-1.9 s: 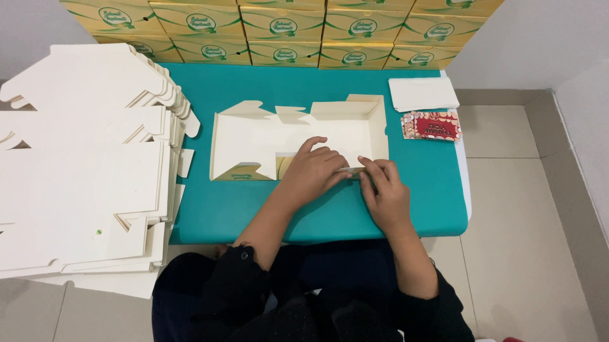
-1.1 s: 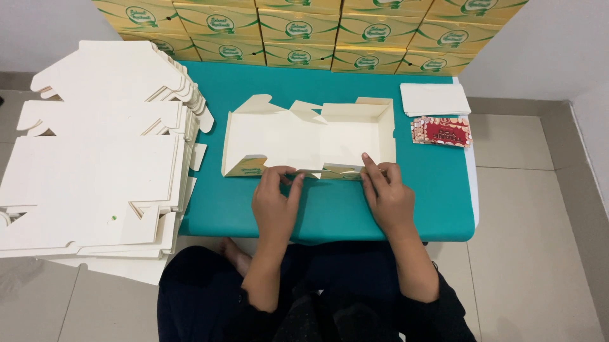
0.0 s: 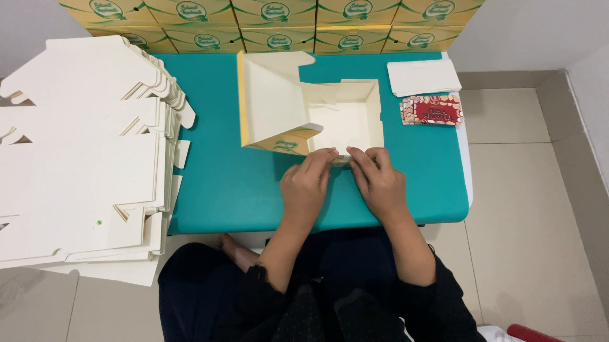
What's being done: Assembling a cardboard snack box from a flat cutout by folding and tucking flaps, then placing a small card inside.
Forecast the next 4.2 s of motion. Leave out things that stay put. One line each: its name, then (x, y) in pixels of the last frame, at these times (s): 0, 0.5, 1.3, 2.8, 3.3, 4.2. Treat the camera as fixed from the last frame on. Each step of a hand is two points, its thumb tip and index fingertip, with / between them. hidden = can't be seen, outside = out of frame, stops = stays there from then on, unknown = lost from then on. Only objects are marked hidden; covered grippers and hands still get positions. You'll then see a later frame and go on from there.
yellow and white cardboard snack box: (312, 112) (313, 110) (303, 123) (362, 121) (359, 117) (354, 118)
left hand: (329, 159)/(336, 154) (343, 161)/(343, 159) (271, 149)/(267, 145) (317, 175)/(318, 157) (321, 171)/(315, 161) (294, 157)/(299, 153)
right hand: (354, 160)/(349, 148) (361, 162)/(361, 148) (355, 174)/(349, 176) (353, 163)/(347, 160) (338, 162)/(332, 152) (326, 173)/(326, 158)

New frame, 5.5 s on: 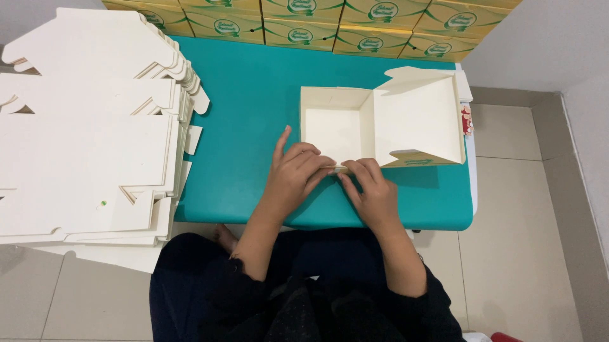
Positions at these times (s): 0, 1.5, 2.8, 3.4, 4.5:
yellow and white cardboard snack box: (379, 122) (339, 134) (339, 122) (348, 119) (351, 120)
white paper napkin: hidden (440, 86) (442, 80) (444, 76) (457, 75)
left hand: (334, 169)/(334, 162) (290, 148)/(285, 121) (295, 154)/(293, 124) stops
right hand: (341, 175)/(343, 163) (370, 179)/(384, 159) (404, 101)/(418, 86) (408, 89)/(415, 86) (435, 81)/(435, 80)

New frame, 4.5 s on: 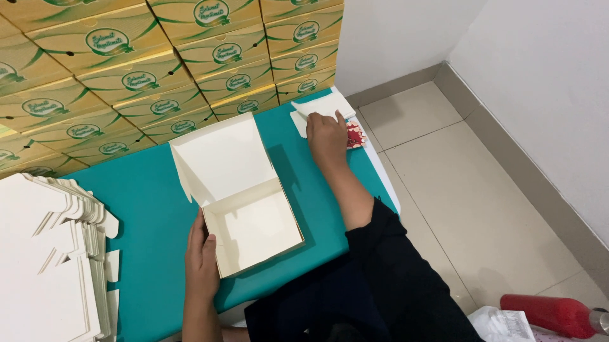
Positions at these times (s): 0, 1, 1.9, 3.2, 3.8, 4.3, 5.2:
yellow and white cardboard snack box: (238, 195) (256, 193) (252, 197) (238, 190) (242, 201) (253, 220) (255, 224)
white paper napkin: (324, 106) (245, 189) (259, 219) (259, 219) (259, 219) (259, 219) hidden
red thank-you card: (354, 136) (354, 136) (354, 136) (264, 230) (252, 243) stops
left hand: (210, 238)/(203, 213) (230, 226)/(224, 199) (225, 232)/(220, 205) (217, 227)/(208, 201) (168, 199)/(184, 178) (213, 233)/(199, 206) (217, 240)/(201, 227)
right hand: (310, 118)/(311, 116) (246, 212)/(245, 202) (324, 179)/(320, 174) (273, 218)/(264, 215) (287, 136)/(284, 135) (300, 185)/(285, 159) (296, 209)/(284, 180)

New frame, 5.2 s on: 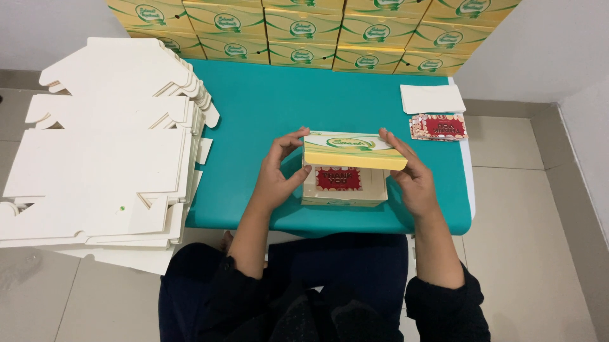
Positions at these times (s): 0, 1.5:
yellow and white cardboard snack box: (348, 165) (343, 152)
right hand: (388, 169)/(389, 137) (380, 177)/(370, 165)

